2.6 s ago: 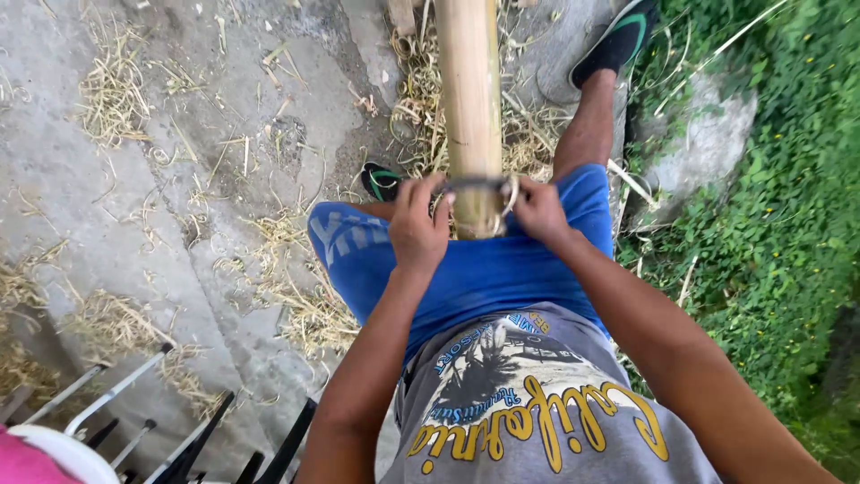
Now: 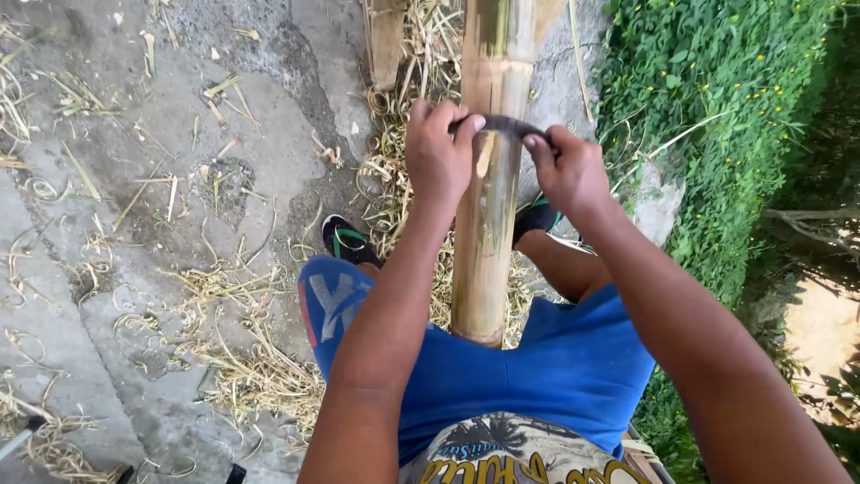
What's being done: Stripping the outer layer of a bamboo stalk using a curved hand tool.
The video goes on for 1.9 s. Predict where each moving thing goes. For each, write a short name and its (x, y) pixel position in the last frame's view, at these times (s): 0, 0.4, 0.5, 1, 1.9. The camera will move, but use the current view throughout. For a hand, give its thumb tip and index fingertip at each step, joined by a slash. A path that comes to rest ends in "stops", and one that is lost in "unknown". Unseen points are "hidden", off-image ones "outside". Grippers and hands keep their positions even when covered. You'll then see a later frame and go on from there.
curved metal scraping blade: (505, 125) (505, 53) (505, 33) (502, 22) hidden
left hand: (480, 112)/(463, 115) (450, 7)/(435, 20) (464, 31)/(444, 45) (463, 18)/(442, 30) (455, 18)/(440, 33)
right hand: (532, 129)/(546, 145) (535, 13)/(544, 20) (530, 46)/(547, 64) (531, 31)/(543, 40) (524, 26)/(534, 31)

